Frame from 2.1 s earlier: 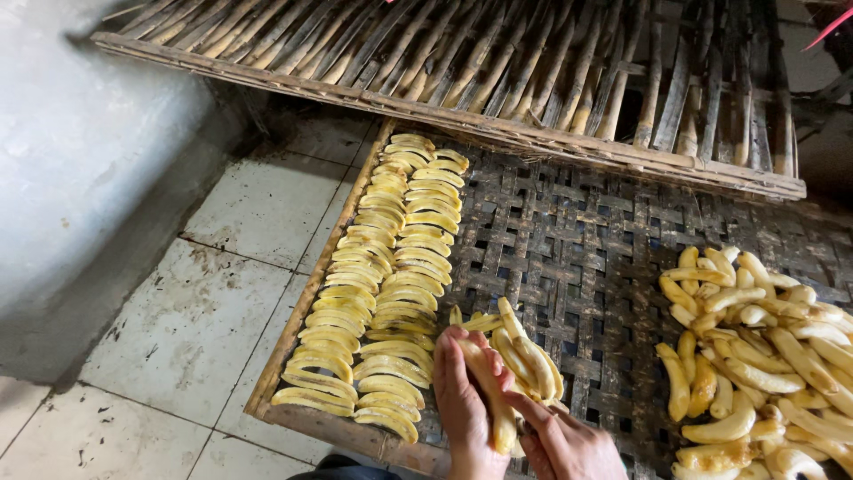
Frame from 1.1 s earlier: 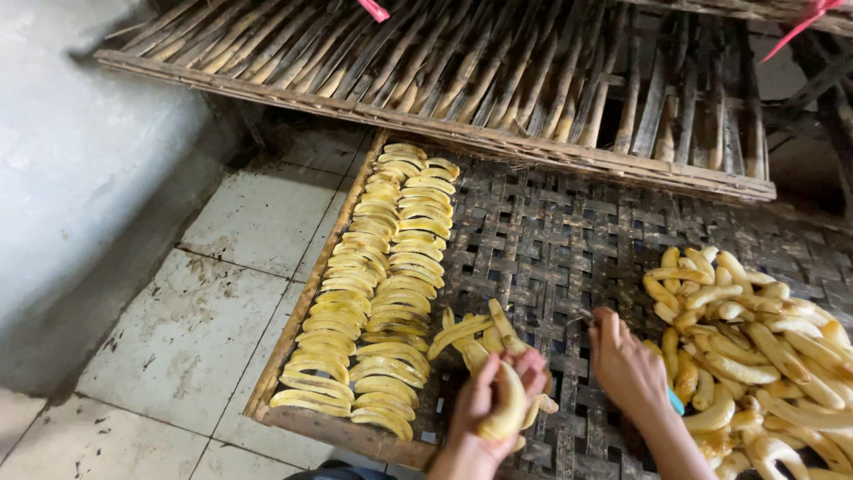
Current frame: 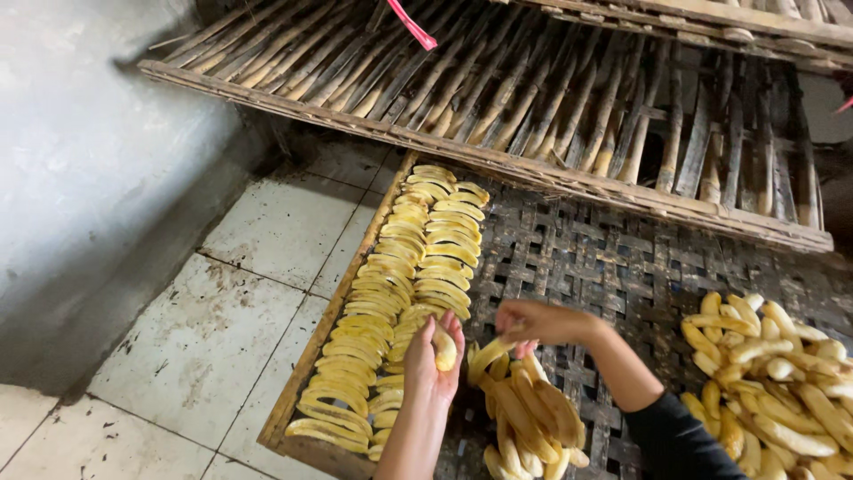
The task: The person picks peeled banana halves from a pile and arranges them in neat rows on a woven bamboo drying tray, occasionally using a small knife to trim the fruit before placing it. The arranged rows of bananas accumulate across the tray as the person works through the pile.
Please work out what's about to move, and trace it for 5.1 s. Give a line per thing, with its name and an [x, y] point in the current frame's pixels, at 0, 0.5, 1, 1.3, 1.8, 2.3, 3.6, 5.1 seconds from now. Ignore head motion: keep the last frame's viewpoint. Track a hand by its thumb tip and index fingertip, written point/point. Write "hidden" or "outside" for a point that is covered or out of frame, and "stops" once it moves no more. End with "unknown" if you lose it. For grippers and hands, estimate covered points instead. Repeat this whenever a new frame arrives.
peeled banana slice: [490, 352] [493, 187] [478, 180] stops
peeled banana slice: [444, 347] [453, 347] [463, 352] [460, 342] [452, 311] [523, 228] [506, 277] [506, 277]
peeled banana slice: hidden hidden hidden hidden [470, 342] [470, 333] [508, 254] [506, 265]
left hand: [428, 320]/[436, 316] [440, 317]/[451, 318] [454, 330]/[458, 327] [438, 322]/[463, 311] [436, 313]/[443, 309] [449, 314]/[455, 308] [467, 318]/[459, 306] [519, 349]/[505, 336]
right hand: [499, 336]/[501, 330] [511, 191]/[505, 189] [500, 190]/[501, 186] [507, 198]/[506, 189] [476, 328]/[474, 308] [533, 231]/[537, 218] [520, 250]/[515, 246] [519, 242]/[521, 236]

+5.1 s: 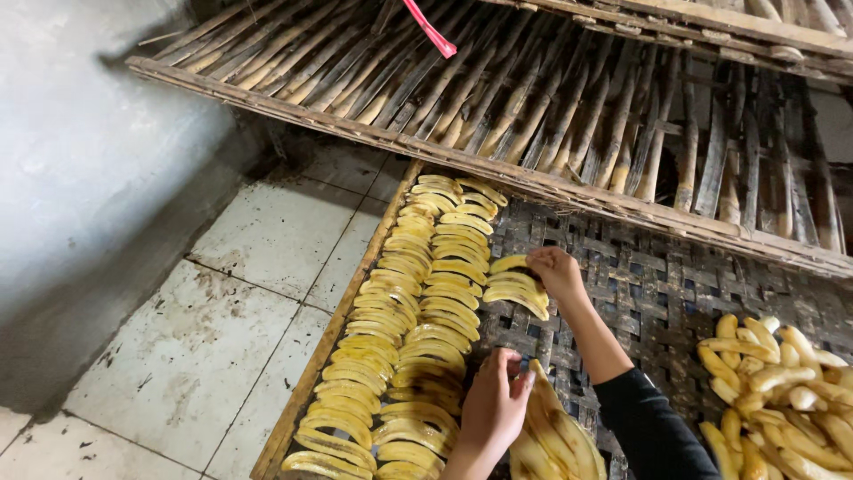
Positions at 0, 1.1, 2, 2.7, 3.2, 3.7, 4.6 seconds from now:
peeled banana slice: hidden [557, 337] [513, 259] stops
peeled banana slice: hidden hidden [520, 410] [508, 333] [512, 246] [521, 250] [521, 250]
peeled banana slice: hidden hidden hidden [510, 397] [503, 384] [473, 318] [516, 237]
left hand: [530, 373]/[515, 358] [541, 439]/[509, 396] [525, 408]/[512, 393] [500, 362]/[492, 360] [509, 365]/[494, 351] [456, 322]/[451, 309] [543, 419]/[503, 386]
right hand: [526, 256]/[528, 250] [547, 349]/[543, 327] [520, 326]/[513, 312] [527, 335]/[516, 326] [513, 236]/[509, 234] [500, 316]/[490, 310] [531, 229]/[526, 229]

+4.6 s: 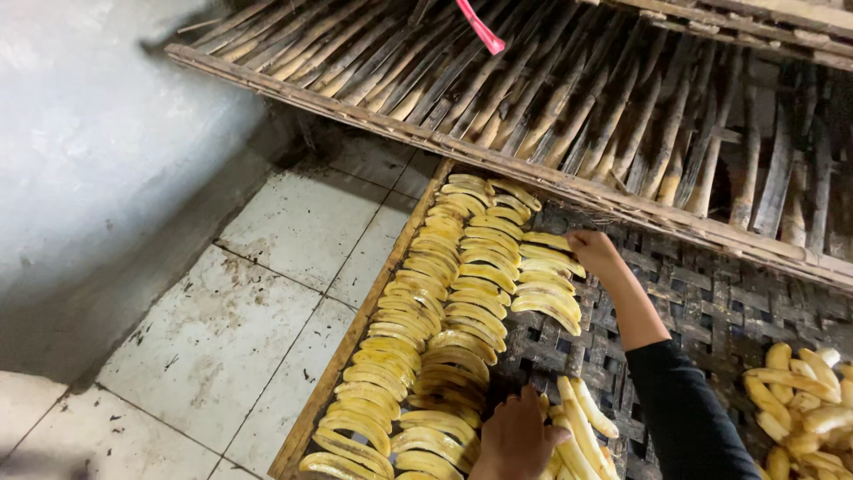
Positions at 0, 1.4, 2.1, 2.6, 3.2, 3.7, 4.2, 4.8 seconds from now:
peeled banana slice: [542, 407] [536, 354] [553, 228] [552, 235] stops
peeled banana slice: hidden hidden hidden hidden [579, 440] [573, 239] [549, 224] [558, 227]
left hand: [568, 436]/[527, 398] [507, 347]/[521, 342] [560, 369]/[550, 357] [551, 374]/[538, 363] [546, 393]/[534, 381] [557, 381]/[543, 368] [560, 386]/[547, 372] [551, 396]/[536, 385]
right hand: [564, 235]/[559, 234] [542, 364]/[541, 338] [573, 219]/[572, 220] [575, 237]/[585, 224] [582, 462]/[578, 421] [585, 236]/[576, 235] [561, 214]/[562, 219] [583, 242]/[575, 229]

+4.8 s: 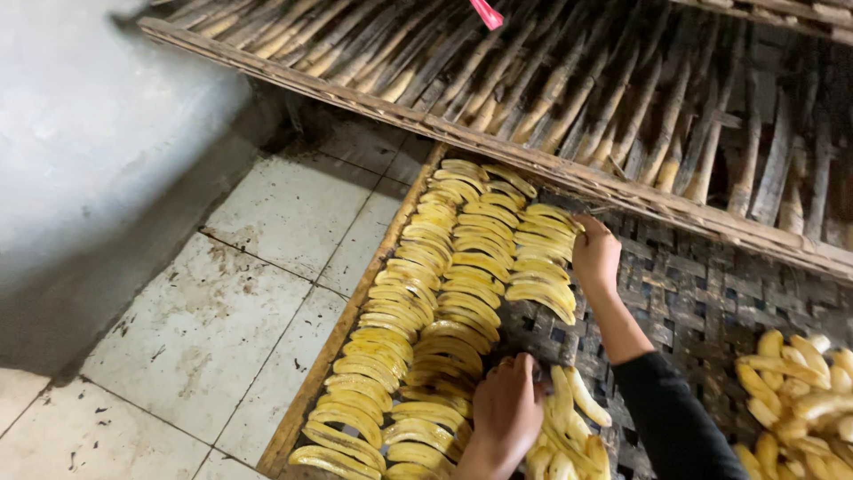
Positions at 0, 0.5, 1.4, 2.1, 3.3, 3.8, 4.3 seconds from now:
peeled banana slice: hidden [560, 391] [529, 344] [531, 306] stops
peeled banana slice: hidden hidden [584, 396] [584, 396] hidden [576, 384] [559, 351]
left hand: [544, 383]/[530, 373] [537, 401]/[530, 374] [496, 333]/[493, 333] [527, 387]/[509, 385] [531, 398]/[512, 395] stops
right hand: [578, 228]/[570, 215] [560, 417]/[565, 387] [555, 321]/[548, 312] [550, 326]/[567, 325] [542, 334]/[544, 328] [567, 399]/[584, 358] [559, 363]/[555, 338]

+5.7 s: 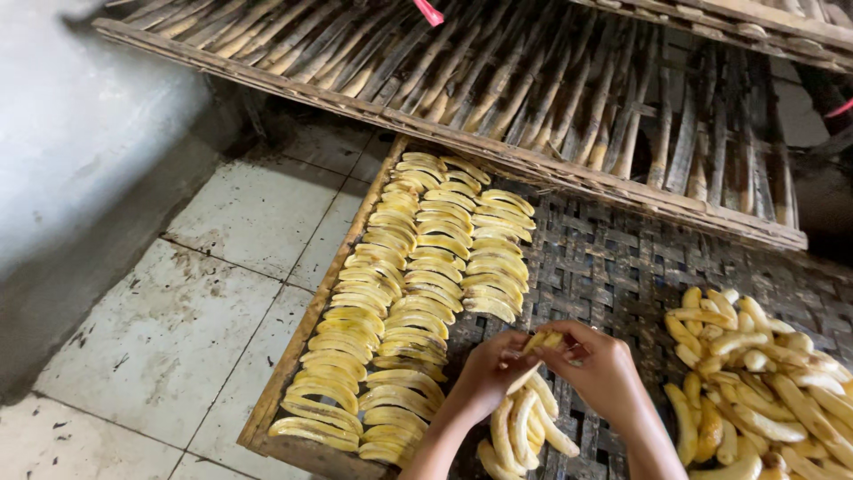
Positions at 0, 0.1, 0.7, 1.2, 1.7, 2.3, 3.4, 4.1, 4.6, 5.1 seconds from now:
peeled banana slice: [544, 341] [528, 333] [488, 323] [491, 322] [491, 322] [491, 322] hidden hidden hidden hidden
peeled banana slice: [522, 375] [507, 361] [412, 298] [437, 308] [479, 330] [494, 338] [489, 321] stops
peeled banana slice: hidden hidden hidden hidden hidden [518, 385] [518, 385] [516, 384] [473, 349] [480, 349]
left hand: [536, 357]/[532, 349] [511, 339]/[510, 332] [420, 305]/[418, 298] [443, 315]/[443, 309] [480, 345]/[482, 337] [485, 358]/[479, 339] [467, 354]/[459, 337] [507, 406]/[486, 392] [488, 387]/[465, 365] [519, 446]/[495, 410]
right hand: [542, 350]/[549, 328] [528, 349]/[531, 326] [510, 340]/[516, 334] [484, 387]/[473, 365] [545, 425]/[546, 401] [510, 354]/[514, 331] [502, 353]/[501, 343] [532, 392]/[539, 382] [483, 352]/[498, 343] [520, 428]/[510, 397]

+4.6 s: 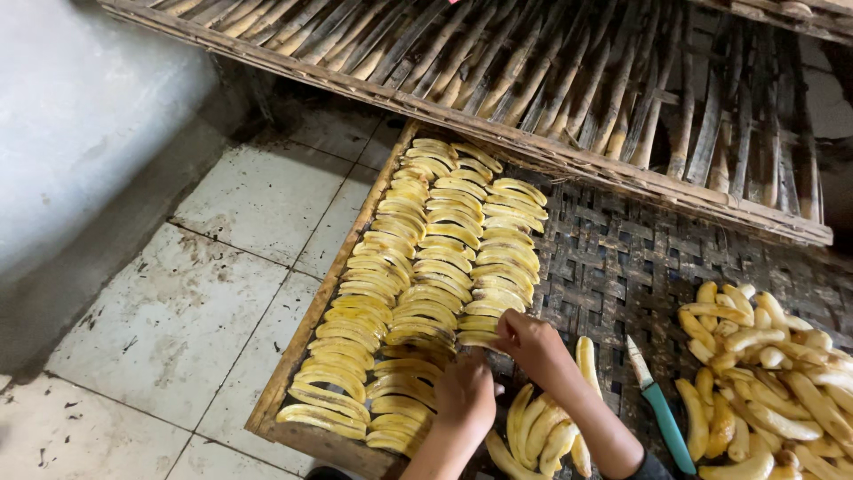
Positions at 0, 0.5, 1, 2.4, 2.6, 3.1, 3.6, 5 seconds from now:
peeled banana slice: [517, 416] [522, 408] [524, 402] [496, 360] [495, 358] [486, 357] stops
peeled banana slice: hidden hidden hidden hidden [510, 414] [491, 372] [488, 370] [474, 374]
left hand: [496, 377]/[472, 355] [526, 437]/[502, 401] [522, 441]/[504, 409] [474, 356]/[463, 354] [461, 351]/[456, 354] [453, 357]/[454, 366] [447, 345]/[449, 357] [544, 416]/[526, 406]
right hand: [492, 342]/[507, 334] [528, 420]/[519, 388] [533, 395]/[523, 387] [519, 465]/[524, 436] [523, 425]/[508, 412] [500, 368]/[505, 358] [485, 446]/[491, 431] [571, 424]/[579, 405]

